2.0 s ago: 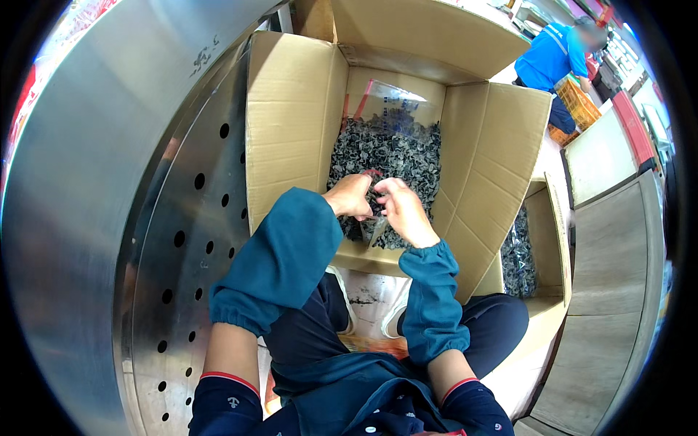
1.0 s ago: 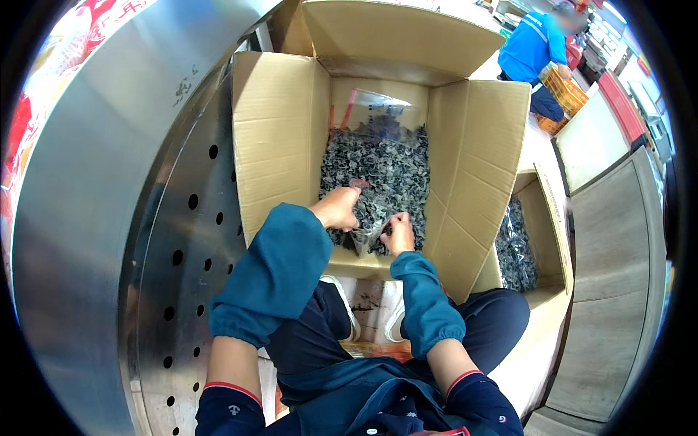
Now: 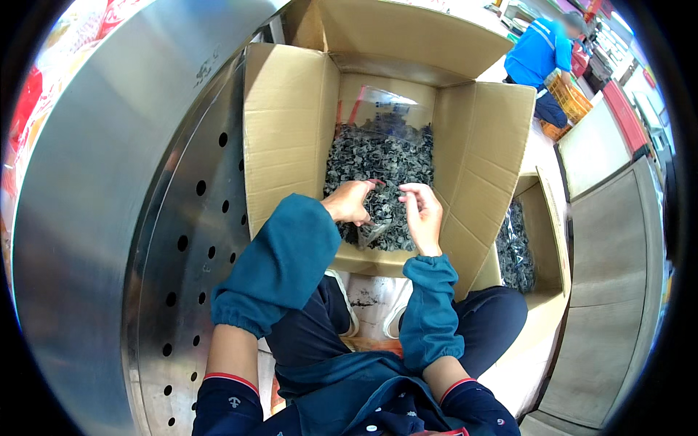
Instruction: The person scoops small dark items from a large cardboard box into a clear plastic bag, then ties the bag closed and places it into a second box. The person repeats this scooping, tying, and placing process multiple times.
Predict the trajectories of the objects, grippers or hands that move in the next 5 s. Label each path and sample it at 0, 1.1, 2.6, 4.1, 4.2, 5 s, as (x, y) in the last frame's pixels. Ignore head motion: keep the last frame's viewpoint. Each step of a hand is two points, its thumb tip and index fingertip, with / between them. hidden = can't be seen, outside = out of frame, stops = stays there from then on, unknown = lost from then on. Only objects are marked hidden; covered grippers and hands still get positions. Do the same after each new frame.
clear plastic bag of dried black fungus: (377, 215) (378, 241) (371, 231) (379, 263) (379, 263) (369, 255)
left hand: (366, 219)/(374, 188) (346, 227)/(372, 218) (377, 263)/(359, 229) (372, 237)/(378, 229) (371, 236)/(378, 229) (363, 223)/(370, 216)
right hand: (409, 194)/(403, 188) (411, 230)/(387, 223) (392, 244)/(382, 232) (408, 237)/(371, 233) (408, 238)/(372, 233) (398, 233)/(365, 230)

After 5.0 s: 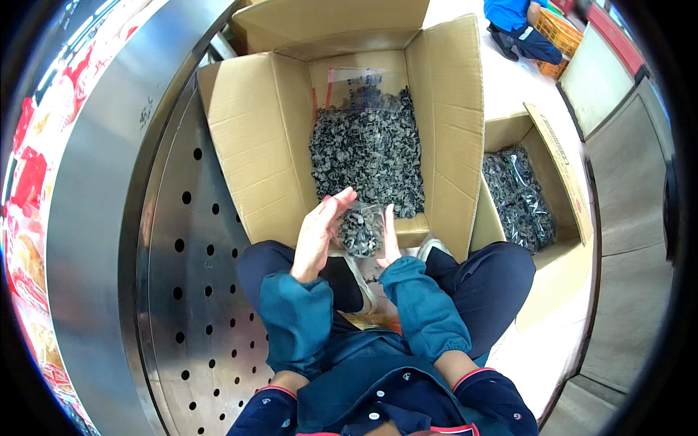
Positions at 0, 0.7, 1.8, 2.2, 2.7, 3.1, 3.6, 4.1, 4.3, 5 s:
clear plastic bag of dried black fungus: (360, 230) (369, 227) (366, 203) (370, 200) (377, 205) (375, 200) (365, 199) (366, 201) (368, 198) (374, 203)
left hand: (333, 199)/(348, 191) (355, 226)/(370, 220) (335, 204)/(353, 194) (336, 201)/(355, 191) (342, 197)/(363, 190) (344, 198)/(364, 189) (332, 202)/(353, 190) (330, 202)/(348, 190) (333, 201)/(352, 189) (343, 199)/(364, 189)
right hand: (391, 204)/(359, 206) (383, 197)/(393, 189) (394, 208)/(387, 188) (396, 182)/(386, 172) (372, 201)/(359, 200) (375, 189)/(362, 186) (397, 191)/(407, 179) (403, 222)/(403, 201) (405, 199)/(403, 187) (382, 149)/(379, 147)

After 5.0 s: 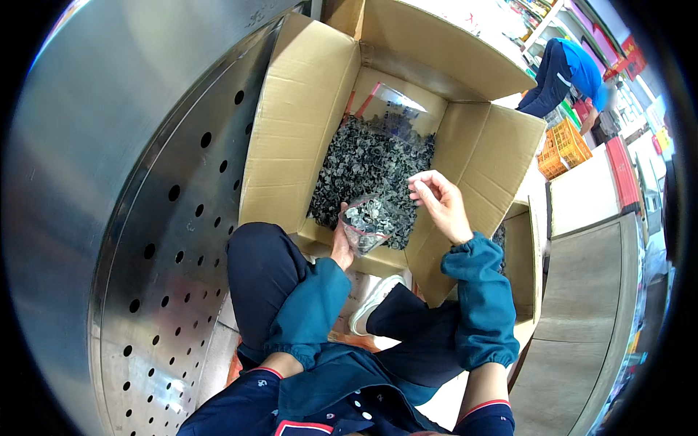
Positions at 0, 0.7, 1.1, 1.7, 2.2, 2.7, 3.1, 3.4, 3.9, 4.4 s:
clear plastic bag of dried black fungus: (366, 223) (393, 231) (367, 221) (371, 232) (356, 218) (357, 205) (357, 204) (361, 206) (367, 211) (330, 200)
left hand: (340, 208)/(360, 206) (399, 267)/(380, 215) (386, 256)/(354, 218) (385, 267)/(359, 219) (368, 242)/(341, 211) (367, 228)/(341, 205) (365, 229)/(338, 204) (365, 232)/(341, 204) (372, 235)/(348, 205) (354, 218)/(324, 198)
right hand: (416, 184)/(411, 180) (418, 229)/(395, 216) (401, 234)/(376, 224) (399, 236)/(368, 224) (368, 235)/(392, 221) (369, 238)/(382, 223) (396, 211)/(402, 204) (387, 200)/(390, 181) (388, 210)/(379, 198) (352, 301)/(351, 295)

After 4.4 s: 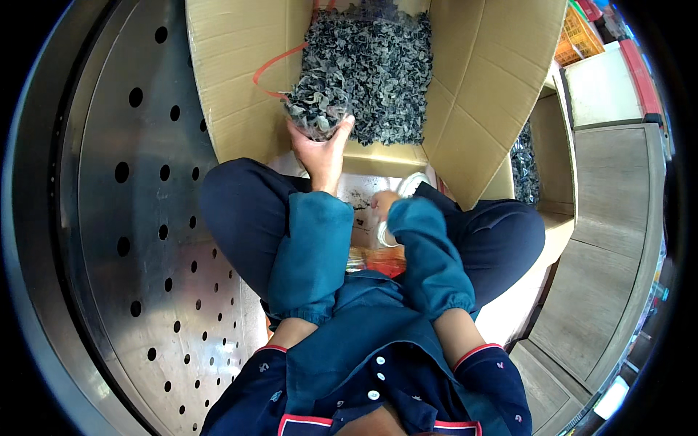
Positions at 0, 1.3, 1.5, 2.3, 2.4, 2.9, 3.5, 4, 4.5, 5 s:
clear plastic bag of dried black fungus: (317, 104) (362, 113) (359, 114) (403, 136) (385, 134) (384, 153) (338, 125) (342, 111) (353, 109) (361, 113)
left hand: (352, 118)/(310, 103) (379, 143)/(345, 110) (385, 144)/(346, 110) (420, 208)/(380, 115) (416, 184)/(367, 117) (394, 183)/(372, 127) (365, 143)/(329, 115) (367, 135)/(323, 116) (372, 135)/(332, 114) (379, 142)/(336, 111)
right hand: (375, 211)/(373, 204) (401, 114)/(405, 100) (425, 129)/(440, 110) (416, 140)/(384, 125) (401, 143)/(388, 129) (418, 145)/(416, 126) (423, 105)/(413, 101) (359, 144)/(391, 124) (402, 97)/(403, 95) (381, 93)/(374, 87)

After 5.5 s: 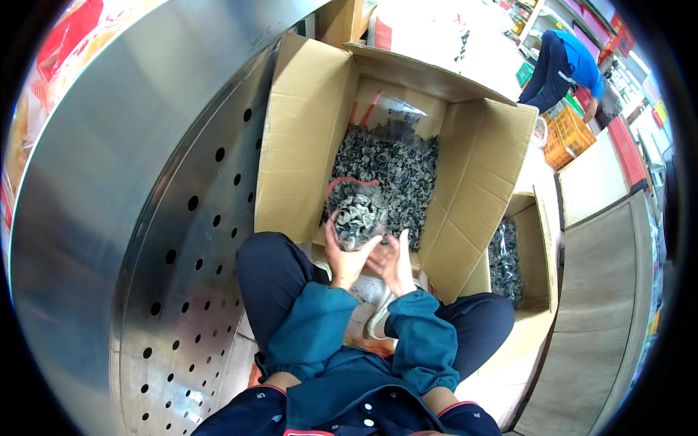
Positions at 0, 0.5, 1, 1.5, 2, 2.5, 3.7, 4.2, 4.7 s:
clear plastic bag of dried black fungus: (357, 216) (381, 247) (381, 228) (379, 244) (378, 250) (386, 246) (359, 218) (369, 222) (375, 223)
left hand: (379, 240)/(342, 214) (338, 238)/(373, 217) (398, 264)/(366, 220) (386, 268)/(371, 226) (386, 258)/(376, 231) (394, 272)/(381, 229) (375, 239)/(344, 219) (376, 244)/(349, 220) (386, 251)/(361, 221)
right hand: (406, 230)/(385, 232) (405, 238)/(380, 229) (400, 241)/(379, 231) (406, 230)/(400, 220) (415, 228)/(408, 225) (423, 227)/(416, 224) (384, 240)/(393, 234) (389, 219)/(393, 212) (419, 214)/(418, 205)

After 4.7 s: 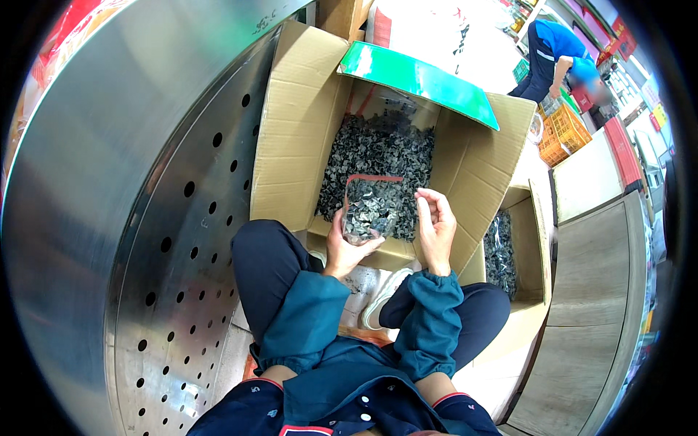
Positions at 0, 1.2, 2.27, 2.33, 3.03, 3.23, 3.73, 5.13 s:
clear plastic bag of dried black fungus: (371, 211) (385, 226) (367, 231) (366, 230) (367, 243) (368, 243) (358, 237) (374, 235)
red peel-off strip: hidden (393, 186) (375, 196) (374, 196) (456, 238) (479, 251) (531, 280) hidden
left hand: (381, 240)/(356, 209) (358, 224)/(359, 201) (342, 212)/(348, 207) (341, 212)/(347, 208) (361, 225)/(362, 216) (361, 225)/(365, 217) (333, 211)/(335, 202) (346, 214)/(351, 205)
right hand: (415, 203)/(414, 194) (420, 208)/(413, 206) (403, 212)/(398, 209) (400, 213)/(397, 211) (374, 218)/(374, 213) (380, 215)/(384, 212) (543, 314)/(541, 309) (483, 363)/(481, 363)

